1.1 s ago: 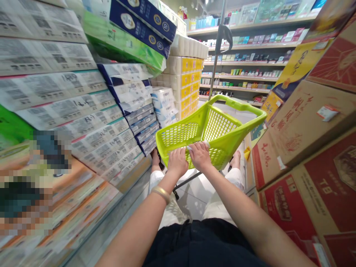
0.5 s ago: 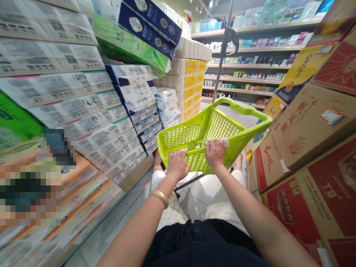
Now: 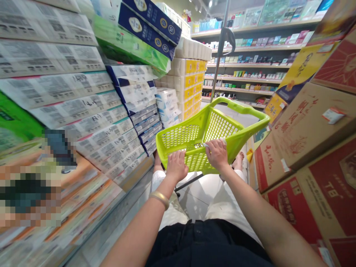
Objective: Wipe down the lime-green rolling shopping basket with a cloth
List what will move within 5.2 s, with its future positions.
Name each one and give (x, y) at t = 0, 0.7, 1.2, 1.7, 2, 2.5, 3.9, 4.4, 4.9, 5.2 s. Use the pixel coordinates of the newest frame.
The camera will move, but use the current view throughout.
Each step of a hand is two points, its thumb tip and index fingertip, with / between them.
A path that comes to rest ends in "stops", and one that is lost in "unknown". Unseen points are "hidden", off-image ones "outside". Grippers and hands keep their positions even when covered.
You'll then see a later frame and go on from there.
small white wiping cloth: (217, 142) (218, 143) (202, 149) (201, 150) (209, 147) (201, 150) (206, 148) (203, 149) (210, 147) (200, 150)
right hand: (205, 147)/(203, 146) (206, 147)/(204, 146) (193, 154)/(192, 152) (189, 155)/(187, 153) (200, 152)/(198, 150) (192, 155)/(191, 153) (195, 154)/(194, 152) (191, 154)/(190, 153) (196, 151)/(196, 151) (192, 154)/(190, 154)

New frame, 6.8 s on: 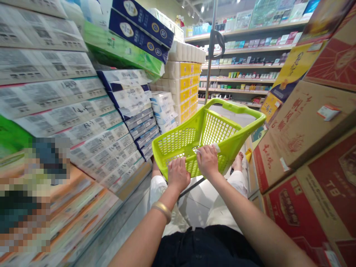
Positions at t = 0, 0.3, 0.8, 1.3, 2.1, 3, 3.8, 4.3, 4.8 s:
small white wiping cloth: (210, 148) (202, 151) (202, 151) (209, 148) (198, 152) (215, 146) (200, 151) (214, 147) (219, 142)
right hand: (196, 153)/(195, 153) (192, 156)/(190, 155) (190, 157)/(188, 156) (197, 153)/(195, 152) (189, 159)/(186, 157) (202, 150)/(199, 150) (190, 156)/(188, 155) (200, 150)/(198, 150) (206, 147)/(204, 147)

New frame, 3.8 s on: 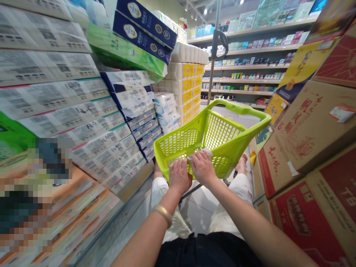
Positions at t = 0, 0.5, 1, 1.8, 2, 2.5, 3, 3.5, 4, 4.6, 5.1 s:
small white wiping cloth: (203, 153) (218, 149) (223, 144) (207, 151) (208, 151) (202, 154) (206, 151) (212, 149) (219, 146) (215, 148) (231, 141)
right hand: (193, 158)/(191, 157) (203, 152)/(201, 152) (210, 149)/(208, 149) (197, 155)/(195, 155) (198, 156)/(196, 155) (192, 160)/(189, 158) (196, 157)/(193, 156) (201, 154)/(198, 153) (206, 150)/(204, 150) (203, 151)/(201, 151) (216, 144)/(214, 145)

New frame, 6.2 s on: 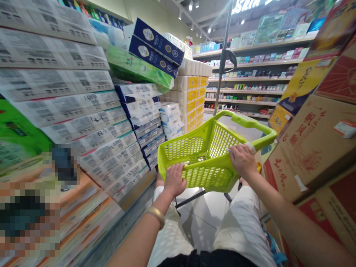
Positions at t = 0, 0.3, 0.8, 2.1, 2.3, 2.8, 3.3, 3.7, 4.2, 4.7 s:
lime-green rolling shopping basket: (211, 153) (212, 153) (210, 153) (210, 163) (211, 165) (212, 166) (209, 169) (212, 171) stops
small white wiping cloth: (244, 148) (230, 153) (245, 146) (232, 166) (256, 163) (233, 172) (286, 169) (266, 169) (247, 173) (264, 166)
left hand: (182, 179)/(184, 167) (195, 176)/(194, 159) (200, 176)/(202, 160) (190, 179)/(192, 170) (189, 180)/(191, 172) (214, 188)/(215, 170) (214, 192)/(218, 175) stops
right hand: (230, 152)/(228, 151) (216, 157)/(215, 157) (231, 150)/(229, 149) (217, 169)/(213, 165) (244, 165)/(241, 160) (220, 175)/(214, 171) (264, 170)/(258, 162) (258, 168)/(252, 161) (230, 174)/(224, 169) (251, 165)/(246, 160)

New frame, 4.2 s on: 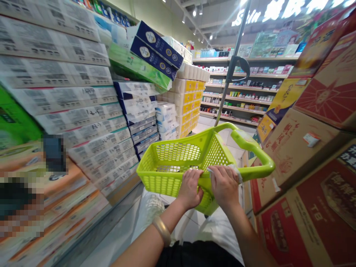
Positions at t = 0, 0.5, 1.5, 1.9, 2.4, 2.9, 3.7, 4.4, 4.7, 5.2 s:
lime-green rolling shopping basket: (200, 169) (200, 169) (205, 161) (201, 153) (200, 147) (200, 148) (197, 150) stops
small white wiping cloth: (228, 171) (243, 166) (256, 164) (229, 165) (207, 163) (208, 152) (200, 150) (198, 145) (189, 148) (205, 145)
left hand: (200, 189)/(205, 174) (200, 189)/(205, 174) (197, 171)/(200, 164) (201, 170)/(203, 156) (199, 169)/(200, 159) (191, 158)/(191, 163) (190, 160)/(189, 165) (185, 154)/(185, 159) (181, 148)/(182, 154) (181, 149)/(182, 155)
right hand: (214, 172)/(209, 167) (232, 164)/(229, 160) (260, 162)/(256, 160) (230, 164)/(227, 159) (215, 161)/(209, 155) (203, 156)/(199, 154) (199, 145)/(204, 154) (198, 141)/(202, 150) (189, 145)/(189, 150) (203, 146)/(199, 145)

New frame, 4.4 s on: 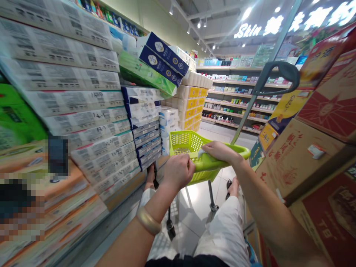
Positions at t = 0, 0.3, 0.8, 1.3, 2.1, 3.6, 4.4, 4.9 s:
small white wiping cloth: (202, 152) (194, 154) (210, 153) (215, 152) (204, 152) (188, 155) (191, 156) (206, 154)
left hand: (190, 160)/(189, 165) (186, 155)/(186, 160) (185, 155)/(186, 162) (182, 154)/(181, 162) (181, 157)/(179, 164) (180, 158)/(179, 164) (176, 160)/(176, 165) (177, 160)/(176, 165)
right hand: (203, 148)/(206, 157) (194, 152)/(193, 157) (208, 153)/(203, 152) (216, 152)/(211, 150) (204, 154)/(199, 151) (187, 152)/(187, 156) (190, 157)/(186, 155) (206, 157)/(201, 153)

